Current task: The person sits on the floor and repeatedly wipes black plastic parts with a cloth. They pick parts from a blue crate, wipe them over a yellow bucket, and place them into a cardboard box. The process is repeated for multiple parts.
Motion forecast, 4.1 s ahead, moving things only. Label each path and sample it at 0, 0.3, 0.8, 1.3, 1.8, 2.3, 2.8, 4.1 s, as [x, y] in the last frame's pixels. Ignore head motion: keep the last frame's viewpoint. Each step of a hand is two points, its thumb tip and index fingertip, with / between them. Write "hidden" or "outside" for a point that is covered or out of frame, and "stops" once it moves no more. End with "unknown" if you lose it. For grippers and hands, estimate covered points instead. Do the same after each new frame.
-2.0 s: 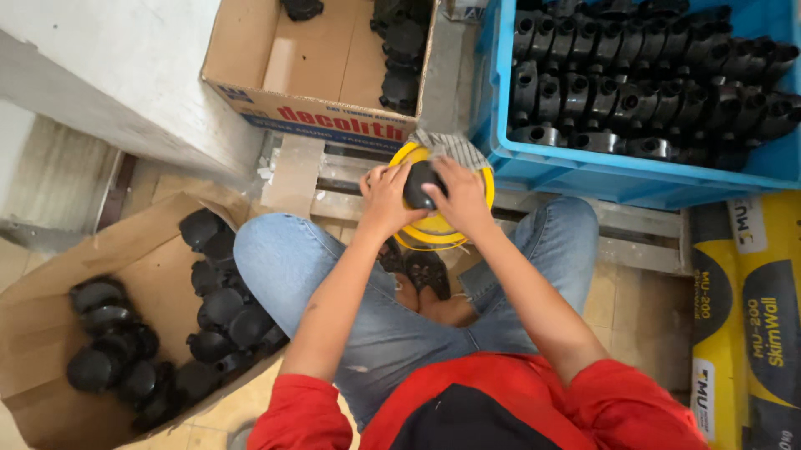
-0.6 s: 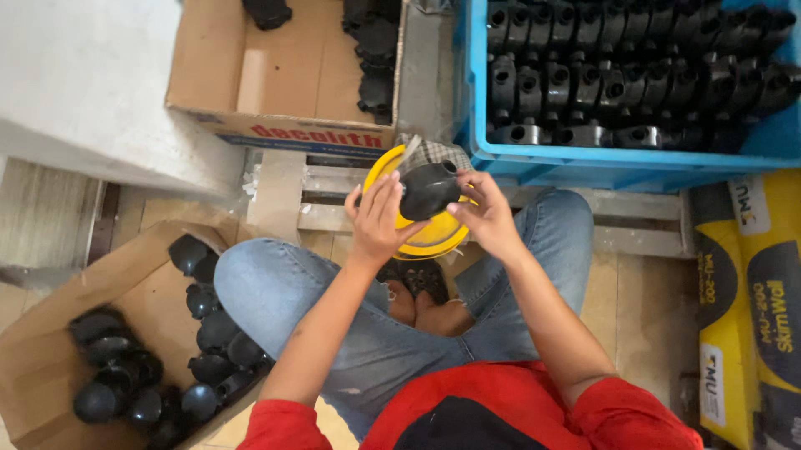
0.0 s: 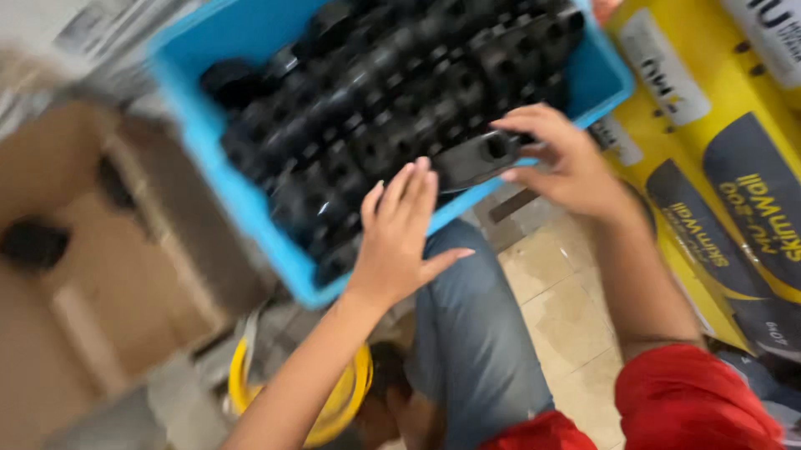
round black plastic junction box: [476, 159] [533, 132] [540, 126] [500, 150] stops
round black plastic junction box: [34, 244] [34, 244] [34, 244] [34, 244] [34, 244] [34, 244] [34, 244] [273, 286]
left hand: [474, 253]/[433, 175] [508, 215]/[504, 144] [514, 194]/[509, 148] [474, 221]/[450, 172] [323, 313]/[268, 271] [74, 414]/[6, 381] [76, 382]/outside [234, 412]/[151, 364]
right hand: [502, 177]/[500, 120] [558, 134]/[549, 100] [578, 120]/[547, 94] [545, 139]/[505, 107] [321, 242]/[262, 218] [56, 444]/[11, 404] [59, 334]/outside [231, 409]/[178, 354]

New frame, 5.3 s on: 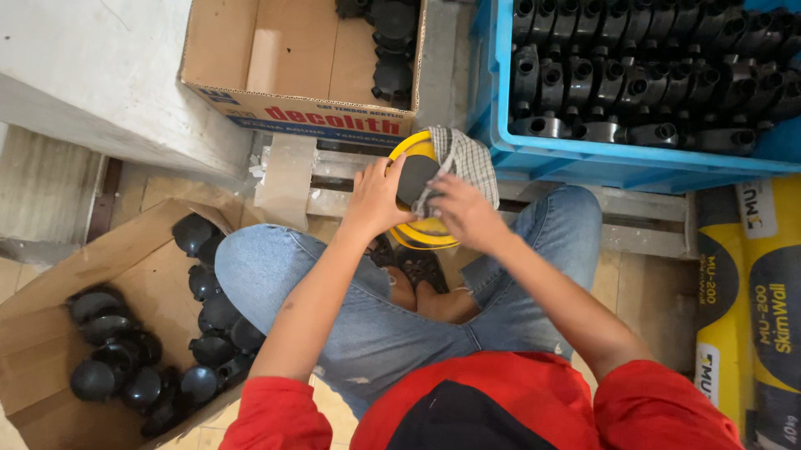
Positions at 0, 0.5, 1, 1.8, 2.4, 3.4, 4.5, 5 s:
round black plastic junction box: [417, 183] [415, 183] [412, 176] [397, 204] [401, 223] [469, 16] [450, 175] [439, 196]
grey checked cloth: [461, 167] [460, 168] [460, 158] [445, 172] [443, 179] [469, 105] [471, 160] [470, 172]
left hand: [418, 215]/[402, 155] [414, 219]/[402, 157] [414, 216]/[398, 159] [416, 208]/[395, 134] [411, 204]/[398, 136] [438, 198]/[417, 125] [434, 196]/[406, 138] [430, 201]/[403, 154]
right hand: [435, 212]/[428, 203] [426, 230]/[426, 190] [424, 214]/[429, 174] [412, 214]/[413, 179] [408, 203]/[406, 172] [438, 185]/[426, 155] [431, 192]/[428, 158] [423, 181]/[433, 144]

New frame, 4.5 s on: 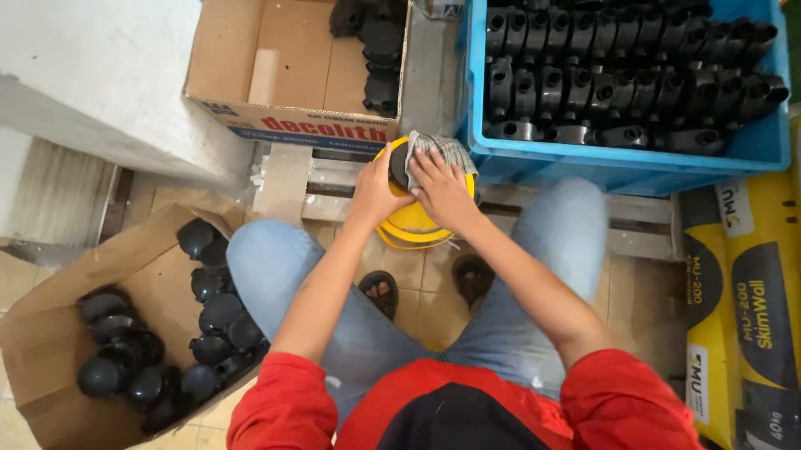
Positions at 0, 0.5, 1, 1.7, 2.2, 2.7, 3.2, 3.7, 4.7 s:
round black plastic junction box: [407, 166] [402, 167] [401, 169] [404, 172] [408, 181] [401, 194] stops
grey checked cloth: [439, 157] [438, 160] [444, 169] [445, 160] [449, 162] [440, 169] [433, 171] [431, 165] [420, 155]
left hand: [417, 196]/[390, 142] [413, 201]/[387, 158] [402, 174]/[382, 149] [403, 190]/[394, 164] [405, 200]/[414, 184] [411, 220]/[379, 166] [408, 213]/[375, 166] [409, 217]/[373, 165] [413, 217]/[366, 164]
right hand: [413, 193]/[410, 161] [404, 181]/[414, 148] [405, 206]/[407, 175] [414, 180]/[417, 147] [418, 198]/[427, 158] [406, 249]/[408, 198] [400, 257]/[400, 210] [400, 239]/[404, 195] [383, 187]/[388, 163]

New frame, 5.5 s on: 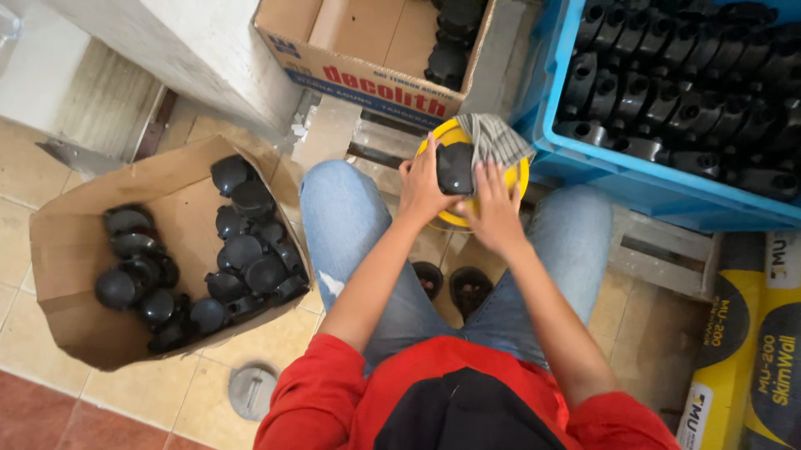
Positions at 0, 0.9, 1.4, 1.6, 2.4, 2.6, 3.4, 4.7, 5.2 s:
round black plastic junction box: [456, 169] [444, 173] [442, 174] [444, 166] [454, 165] [453, 166] [453, 167] [479, 171] [463, 164]
grey checked cloth: [493, 141] [478, 144] [477, 143] [471, 134] [478, 127] [488, 142] [493, 143] [494, 133] [488, 133]
left hand: [462, 197]/[431, 134] [448, 191]/[426, 137] [448, 196]/[423, 135] [455, 196]/[425, 133] [462, 193]/[432, 136] [458, 197]/[431, 137] [457, 197]/[434, 136] [461, 184]/[483, 169] [445, 178]/[447, 148]
right hand: [457, 205]/[476, 164] [433, 199]/[441, 162] [431, 212]/[441, 175] [432, 167]/[441, 141] [459, 163]/[472, 135] [449, 214]/[471, 171] [445, 203]/[469, 169] [484, 159]/[485, 139] [477, 185]/[484, 159]

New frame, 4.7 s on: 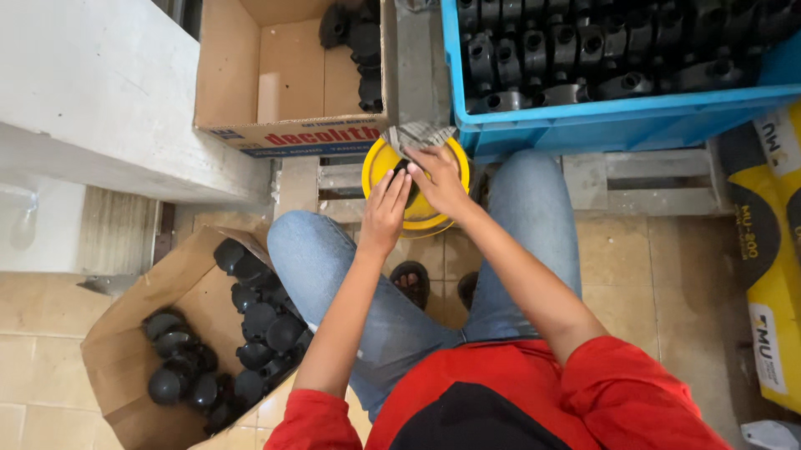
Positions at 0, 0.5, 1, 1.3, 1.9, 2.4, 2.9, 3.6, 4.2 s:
round black plastic junction box: [403, 179] [392, 175] [383, 170] [398, 179] [441, 155] [751, 71] [749, 126] [583, 13] outside
left hand: [398, 195]/[410, 175] [389, 195]/[374, 169] [392, 202]/[349, 169] [416, 200]/[379, 164] [419, 184]/[404, 165] [714, 93]/[720, 55] [718, 113]/[731, 86] [547, 57]/[541, 35] [557, 50]/outside
right hand: [411, 166]/[405, 148] [414, 191]/[414, 165] [434, 181]/[435, 177] [411, 216]/[400, 167] [447, 166]/[454, 134] [800, 49]/outside outside [566, 37]/[563, 12] [546, 26]/outside

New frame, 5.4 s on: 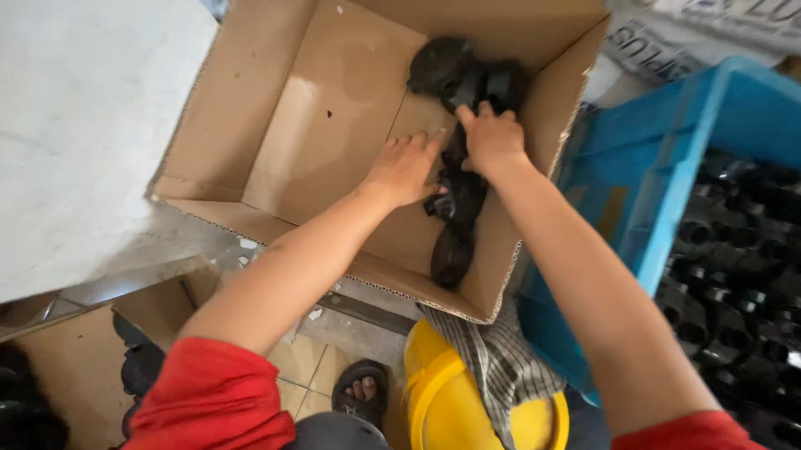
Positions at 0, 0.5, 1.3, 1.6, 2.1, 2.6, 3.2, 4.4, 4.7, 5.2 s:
round black plastic junction box: [479, 140] [487, 352] [464, 413] [461, 391] [455, 398] [448, 398] [441, 401] [501, 437] [487, 439] [481, 435]
grey checked cloth: [498, 363] [498, 363] [501, 339] [528, 425] [528, 422] [519, 419] [514, 416] [551, 398] outside outside
left hand: [440, 190]/[440, 134] [480, 412]/[463, 287] [466, 449]/[443, 376] [454, 414]/[449, 363] [449, 426]/[446, 368] [443, 432]/[438, 359] [443, 419]/[428, 352] [469, 440]/[520, 446] outside/[486, 426] [476, 448]/[484, 425]
right hand: [467, 167]/[466, 117] [483, 398]/[489, 302] [505, 364]/[501, 355] outside/[450, 431] outside/[449, 424] outside/[448, 432] outside/[435, 424] [555, 425]/[549, 398] outside/[530, 449] outside/[514, 444]

